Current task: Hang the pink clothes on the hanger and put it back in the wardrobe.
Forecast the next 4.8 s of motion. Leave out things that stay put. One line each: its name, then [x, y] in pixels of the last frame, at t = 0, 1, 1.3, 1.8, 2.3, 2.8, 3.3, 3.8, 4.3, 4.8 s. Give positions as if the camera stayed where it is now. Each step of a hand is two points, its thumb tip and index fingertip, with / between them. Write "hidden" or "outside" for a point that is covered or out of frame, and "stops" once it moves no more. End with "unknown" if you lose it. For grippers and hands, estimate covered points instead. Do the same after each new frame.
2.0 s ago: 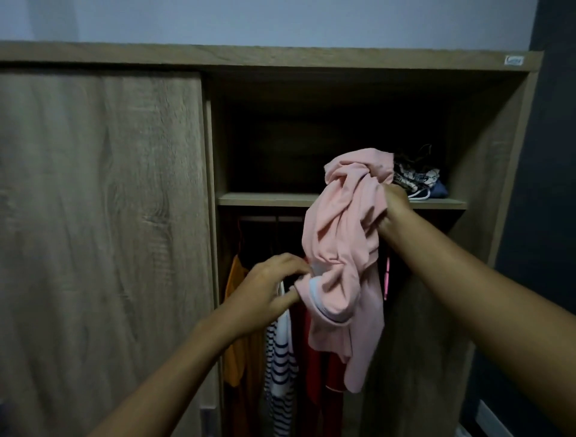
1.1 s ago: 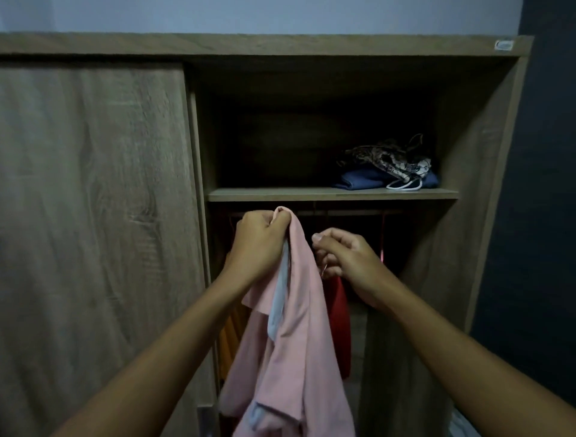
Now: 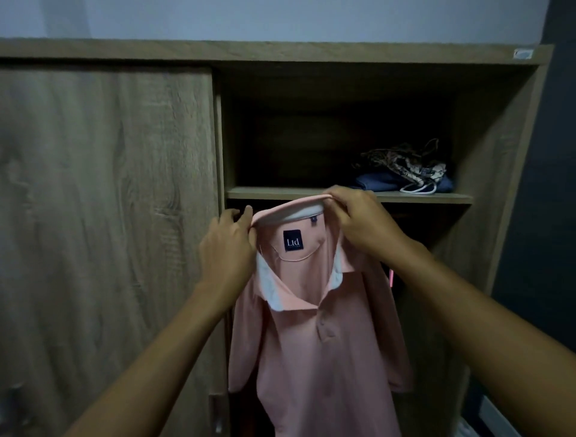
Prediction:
pink polo shirt: [320, 333] [336, 330] [352, 310] [368, 303] [361, 321] [343, 357] [340, 364] [354, 346] [370, 345] [354, 356]
pink plastic hanger: [392, 277] [392, 277] [401, 257] [403, 251] [414, 264] [414, 291] [420, 271] [435, 192] [407, 232] [402, 251]
left hand: [250, 227]/[248, 204] [341, 238]/[347, 254] [353, 221]/[352, 236] [358, 222]/[356, 234] [352, 233]/[351, 246] [352, 243]/[347, 260] [353, 229]/[346, 245] [382, 199]/[384, 212] [283, 208]/[298, 191] [286, 204]/[287, 202]
right hand: [326, 198]/[319, 204] [383, 255]/[385, 269] [390, 254]/[392, 263] [385, 249]/[385, 257] [402, 264]/[399, 267] [421, 296]/[411, 294] [431, 259]/[446, 303] [447, 205]/[422, 244] [418, 240]/[447, 258] [419, 272]/[442, 287]

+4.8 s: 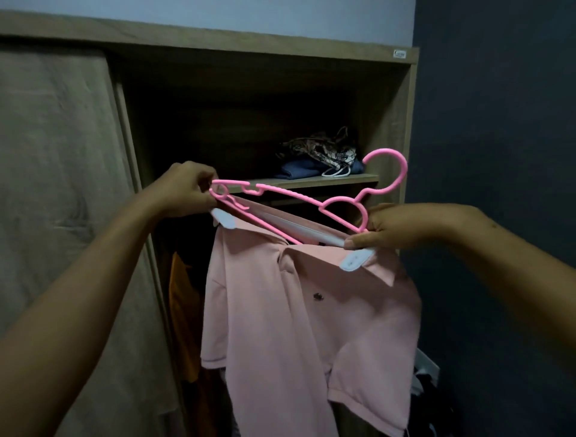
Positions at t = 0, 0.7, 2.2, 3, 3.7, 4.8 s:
pink polo shirt: [301, 329] [282, 323] [314, 374] [346, 366] [369, 305] [335, 301]
pink plastic hanger: [328, 225] [332, 232] [317, 279] [326, 272] [334, 233] [321, 226]
left hand: [217, 198]/[218, 195] [238, 173]/[251, 185] [296, 255]/[269, 275] [316, 268]/[299, 268] [292, 248]/[277, 251] [298, 249]/[282, 252]
right hand: [345, 243]/[364, 253] [348, 218]/[342, 233] [313, 203]/[312, 217] [369, 262]/[387, 272] [348, 235]/[347, 245] [323, 242]/[326, 246]

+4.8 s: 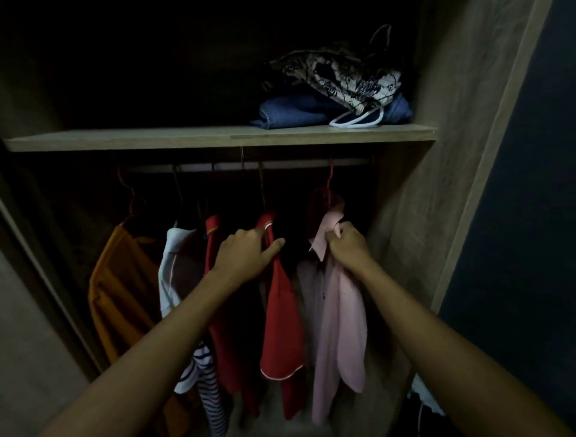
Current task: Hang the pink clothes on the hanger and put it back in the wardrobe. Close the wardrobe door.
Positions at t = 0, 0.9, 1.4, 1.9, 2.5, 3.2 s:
pink polo shirt: [336, 315] [252, 352] [252, 352] [252, 352] [252, 352] hidden
wooden sliding wardrobe door: [29, 351] outside outside [31, 330] [220, 309] [282, 293]
left hand: [282, 240]/[262, 240] outside outside [50, 321]/[23, 291] [260, 315]/[234, 280] [338, 312]/[322, 276]
right hand: [329, 231]/[335, 236] [74, 425]/outside [101, 427]/outside [158, 423]/outside [309, 415]/[300, 433] [370, 403]/[369, 424]

